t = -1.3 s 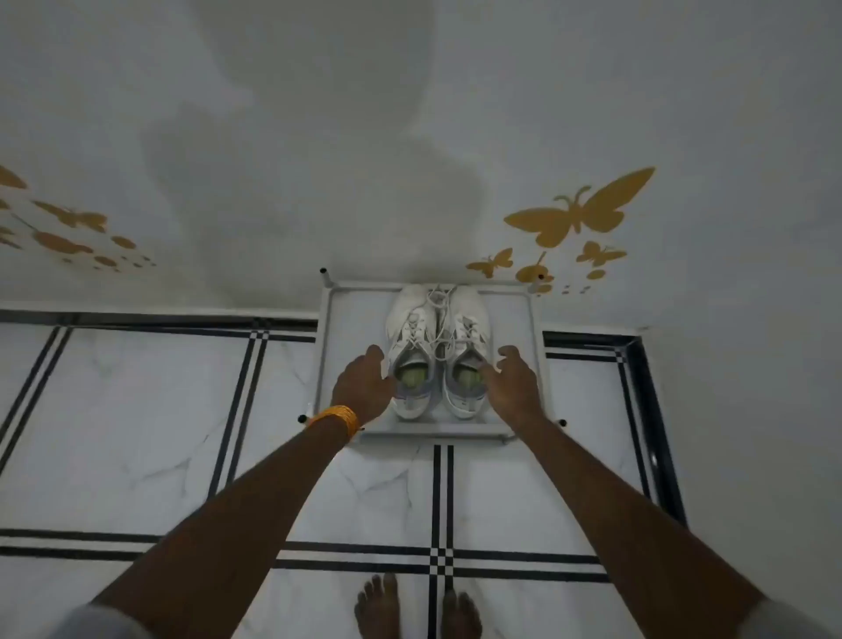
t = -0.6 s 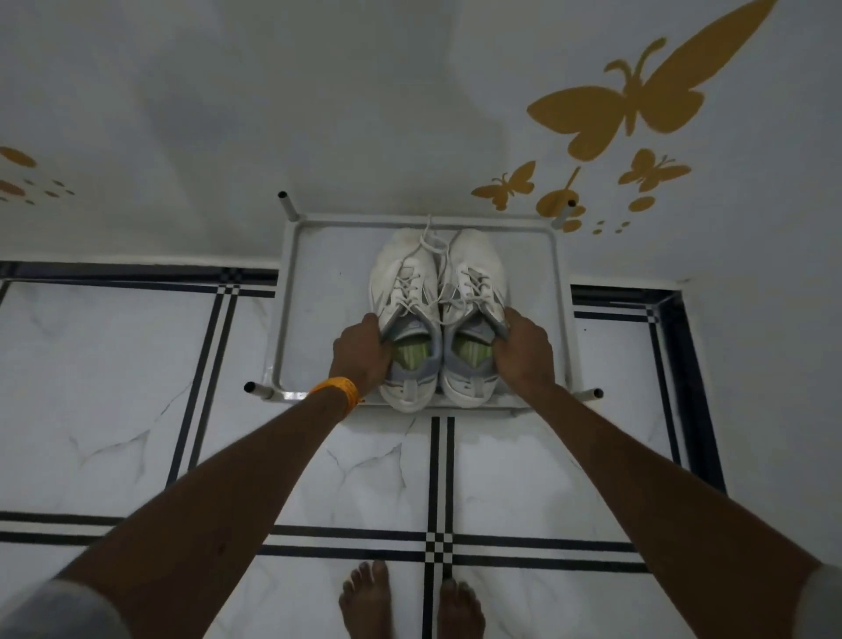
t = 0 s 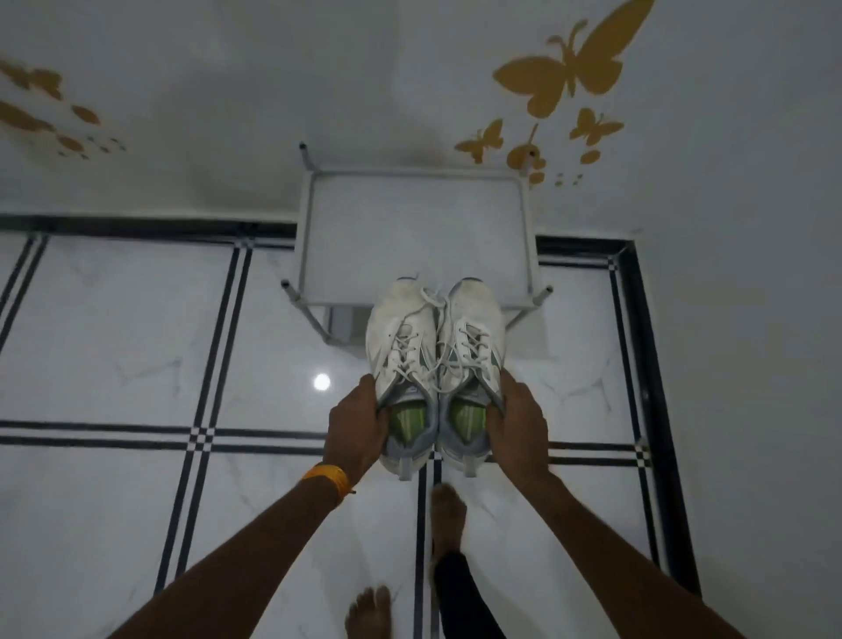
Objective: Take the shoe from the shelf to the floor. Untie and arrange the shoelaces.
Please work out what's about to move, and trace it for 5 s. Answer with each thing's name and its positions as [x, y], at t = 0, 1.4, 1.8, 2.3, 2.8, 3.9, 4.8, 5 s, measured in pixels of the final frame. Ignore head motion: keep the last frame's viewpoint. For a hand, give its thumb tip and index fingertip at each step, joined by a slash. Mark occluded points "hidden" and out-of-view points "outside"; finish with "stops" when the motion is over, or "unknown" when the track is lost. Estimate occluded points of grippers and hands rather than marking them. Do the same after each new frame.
white and grey sneaker: [403, 375] [403, 468] [402, 468] [403, 468] [403, 467] [402, 473] [400, 492] [400, 496]
white and grey sneaker: [470, 374] [438, 480] stops
left hand: [390, 399]/[385, 391] [394, 463]/[400, 454] [390, 461]/[391, 458] [394, 458]/[394, 463] [391, 462]/[395, 457] [400, 466]/[395, 475] [408, 455]/[393, 453] [429, 476]/[419, 464]
right hand: [494, 399]/[496, 372] [420, 463]/[410, 451] [417, 463]/[414, 465] [416, 458]/[416, 460] [413, 463]/[413, 460] [412, 465]/[413, 467] [410, 444]/[429, 446] [401, 435]/[414, 442]

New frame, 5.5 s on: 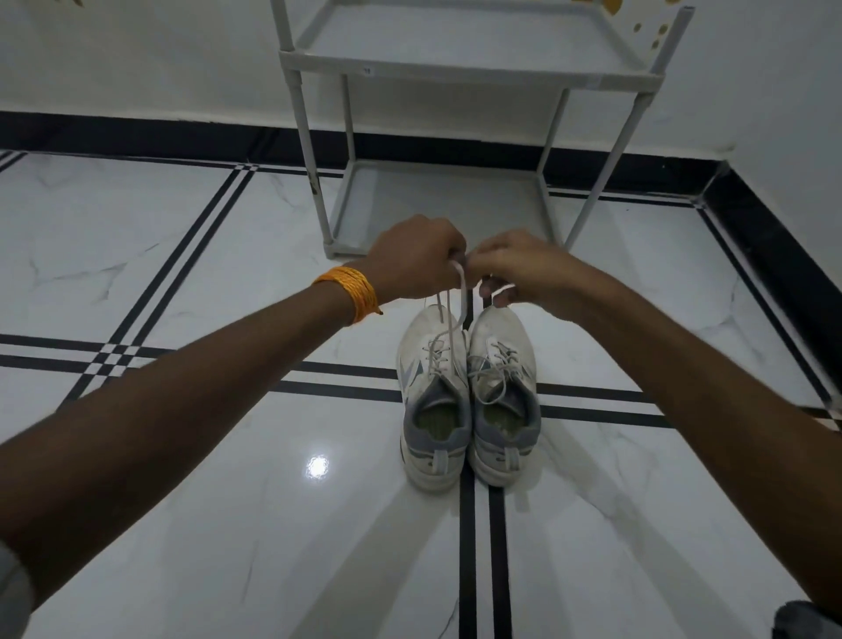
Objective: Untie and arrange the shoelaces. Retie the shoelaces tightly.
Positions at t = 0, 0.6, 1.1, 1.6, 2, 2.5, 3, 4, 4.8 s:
left hand: [465, 268]/[445, 276] [467, 266]/[449, 279] [467, 290]/[467, 262] [460, 271]/[447, 277] [452, 270]/[440, 281] [449, 258]/[442, 281] [393, 272]/[389, 280] [414, 322]/[410, 344] [432, 370]/[409, 393]
right hand: [463, 273]/[459, 276] [484, 269]/[481, 266] [474, 142]/[457, 137] [469, 271]/[463, 270] [468, 260]/[455, 247] [450, 279]/[463, 300] [524, 257]/[543, 284] [476, 332]/[491, 350] [462, 380]/[469, 388]

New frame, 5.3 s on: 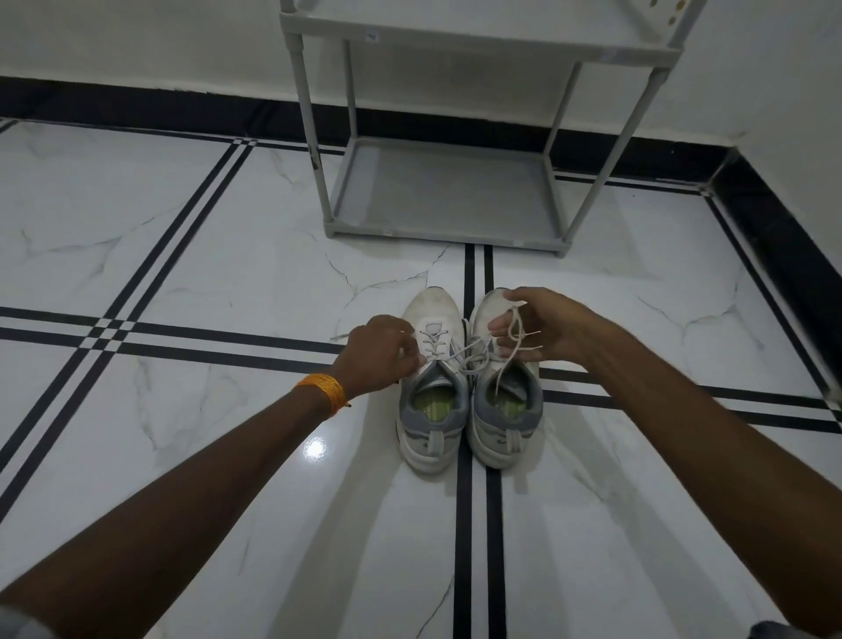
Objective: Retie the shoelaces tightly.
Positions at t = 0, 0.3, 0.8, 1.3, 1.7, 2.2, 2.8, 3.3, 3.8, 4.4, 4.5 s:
left hand: [424, 359]/[407, 365] [424, 359]/[410, 366] [422, 355]/[411, 359] [422, 317]/[430, 341] [428, 324]/[437, 321] [447, 343]/[427, 322] [446, 341]/[436, 338] [448, 343]/[439, 339] [441, 336]/[437, 353] stops
right hand: [502, 305]/[496, 333] [509, 330]/[506, 305] [463, 365]/[467, 370] [459, 322]/[443, 333] [444, 335]/[436, 328] [447, 342]/[440, 332] [443, 354]/[452, 327] [451, 343]/[441, 346] [447, 349]/[449, 339] [442, 350]/[453, 346] [453, 359]/[463, 354]

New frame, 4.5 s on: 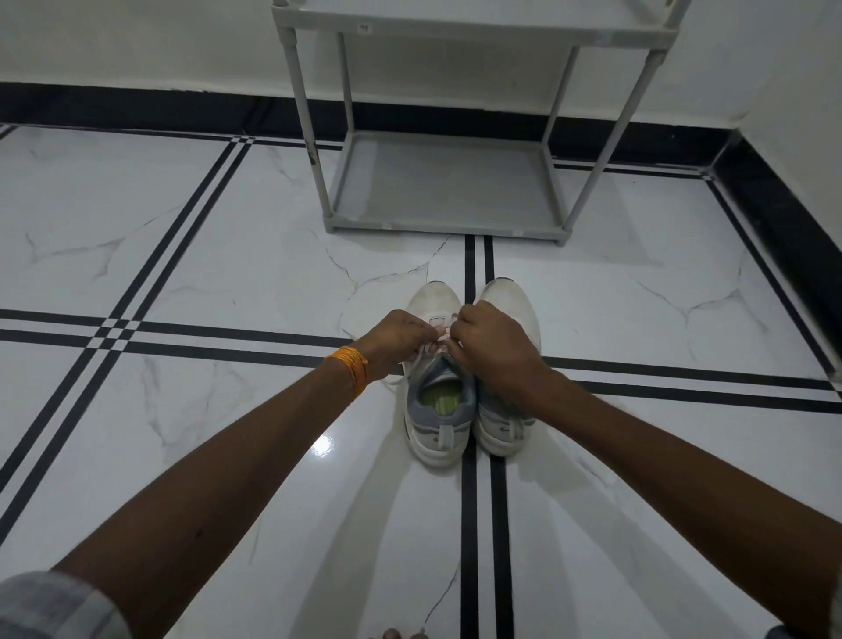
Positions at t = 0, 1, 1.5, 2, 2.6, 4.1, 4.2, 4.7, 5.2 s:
white and grey sneaker: [439, 374] [437, 370] [433, 360] [431, 367] [430, 368] [427, 374] [428, 374] [405, 375] [410, 376]
left hand: [443, 330]/[440, 346] [412, 347]/[412, 347] [404, 340]/[400, 337] [375, 353]/[379, 347] [371, 354]/[376, 349] [417, 332]/[401, 357] [431, 329]/[406, 350] [410, 352]/[402, 334] [509, 364]/[476, 358]
right hand: [455, 349]/[464, 343] [472, 325]/[465, 331] [473, 351]/[474, 354] [471, 356]/[496, 371] [484, 360]/[501, 373] [449, 353]/[459, 373] [442, 348]/[456, 364] [443, 341]/[446, 329] [523, 372]/[527, 356]

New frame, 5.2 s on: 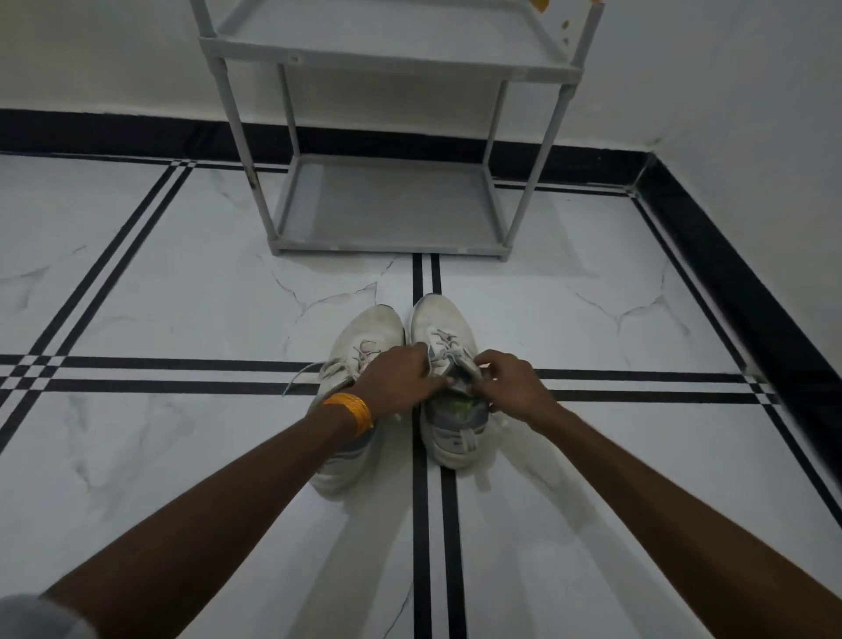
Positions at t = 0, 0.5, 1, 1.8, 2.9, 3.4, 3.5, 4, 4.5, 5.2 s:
left hand: [453, 378]/[422, 374] [427, 293]/[431, 308] [396, 266]/[408, 278] [432, 356]/[430, 356] [436, 373]/[431, 368] [434, 365]/[421, 360] [433, 351]/[415, 351] [467, 308]/[452, 295] [453, 273]/[453, 285] [459, 300]/[458, 284]
right hand: [467, 385]/[471, 369] [443, 334]/[448, 346] [457, 337]/[457, 347] [473, 359]/[472, 364] [453, 373]/[460, 371] [456, 367]/[468, 369] [456, 360]/[470, 369] [440, 242]/[445, 265] [452, 290]/[466, 299] [476, 235]/[473, 237]

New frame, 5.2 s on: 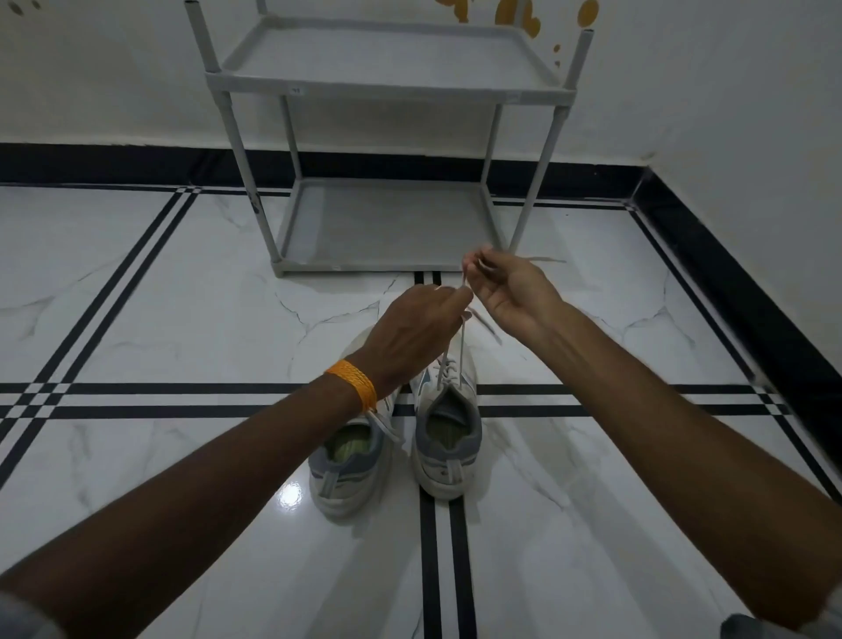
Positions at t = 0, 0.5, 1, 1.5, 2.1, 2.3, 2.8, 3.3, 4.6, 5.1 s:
left hand: [462, 318]/[460, 303] [452, 321]/[453, 334] [458, 291]/[444, 331] [364, 305]/[373, 315] [440, 376]/[404, 386] [425, 380]/[399, 390] [417, 373]/[403, 381] [422, 384]/[430, 382] [433, 363]/[447, 368] [433, 357]/[442, 356]
right hand: [477, 254]/[474, 256] [474, 305]/[470, 306] [457, 313]/[469, 335] [512, 346]/[530, 367] [459, 384]/[503, 389] [462, 389]/[501, 391] [470, 383]/[483, 397] [459, 402]/[467, 397] [449, 366]/[443, 360] [444, 373]/[440, 360]

